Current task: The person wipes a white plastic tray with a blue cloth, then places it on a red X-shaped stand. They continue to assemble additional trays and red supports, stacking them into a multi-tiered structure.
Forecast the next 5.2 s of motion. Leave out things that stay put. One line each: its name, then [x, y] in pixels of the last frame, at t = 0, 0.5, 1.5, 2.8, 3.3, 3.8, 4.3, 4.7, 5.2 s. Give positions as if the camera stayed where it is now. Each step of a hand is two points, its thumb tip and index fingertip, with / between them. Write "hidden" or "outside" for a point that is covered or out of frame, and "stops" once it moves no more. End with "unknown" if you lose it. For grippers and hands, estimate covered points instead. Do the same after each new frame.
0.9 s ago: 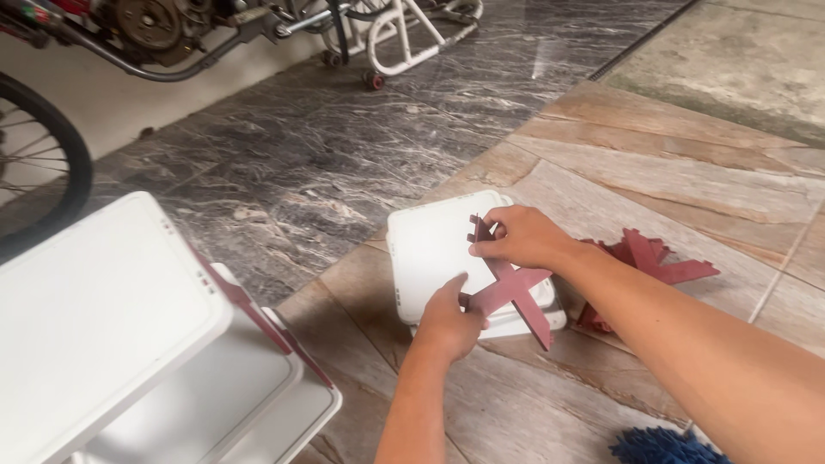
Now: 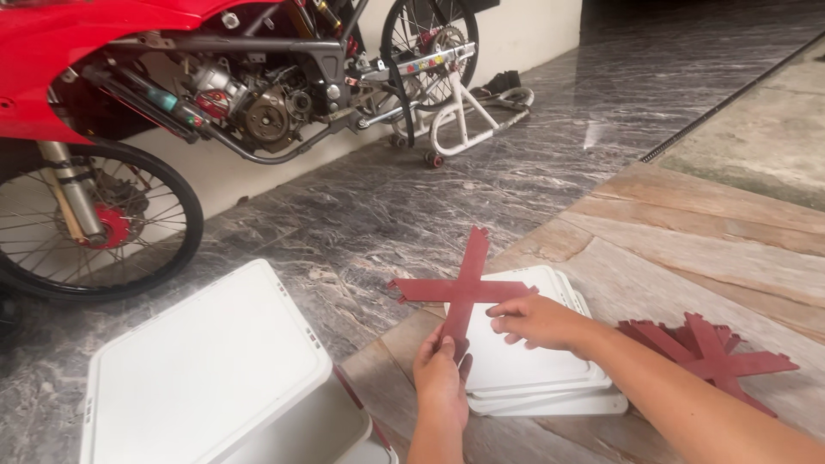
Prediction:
red X-shaped plastic support: [465, 291] [458, 282] [432, 254] [321, 242] [309, 242] [298, 249] [294, 259] [309, 259] [311, 259]
left hand: [447, 339]/[450, 323] [455, 339]/[454, 320] [412, 324]/[414, 308] [315, 309]/[307, 286] [264, 349]/[265, 312] [298, 361]/[295, 334] [296, 363]/[296, 339] stops
right hand: [495, 323]/[489, 315] [466, 308]/[463, 301] [441, 283]/[436, 276] [309, 280]/[314, 301] [319, 288]/[327, 295] [311, 304]/[318, 298] [307, 318]/[320, 309] [320, 320]/[340, 314] [326, 320]/[348, 315]

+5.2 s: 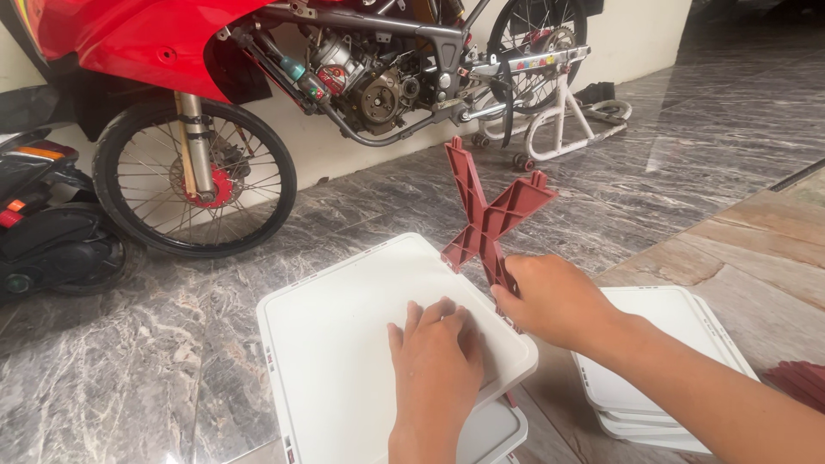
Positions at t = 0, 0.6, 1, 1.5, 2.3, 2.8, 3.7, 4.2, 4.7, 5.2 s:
red X-shaped plastic support: [486, 227] [483, 233] [486, 234] [483, 238] [478, 242] [476, 245] [476, 245] [472, 248] [478, 241] [482, 238]
left hand: [471, 336]/[463, 310] [470, 336]/[464, 310] [466, 338]/[464, 309] [464, 337]/[462, 314] [467, 339]/[463, 318] [468, 340]/[457, 322] [459, 313]/[439, 248] [464, 318]/[451, 248] [465, 313]/[444, 266] [464, 311]/[442, 275]
right hand: [498, 294]/[519, 292] [497, 298]/[521, 294] [517, 257]/[500, 264] [459, 276]/[447, 248] [461, 281]/[447, 252] [462, 280]/[447, 253] [464, 281]/[443, 252] [462, 282]/[442, 255] [470, 263]/[444, 235] [456, 270]/[465, 270]

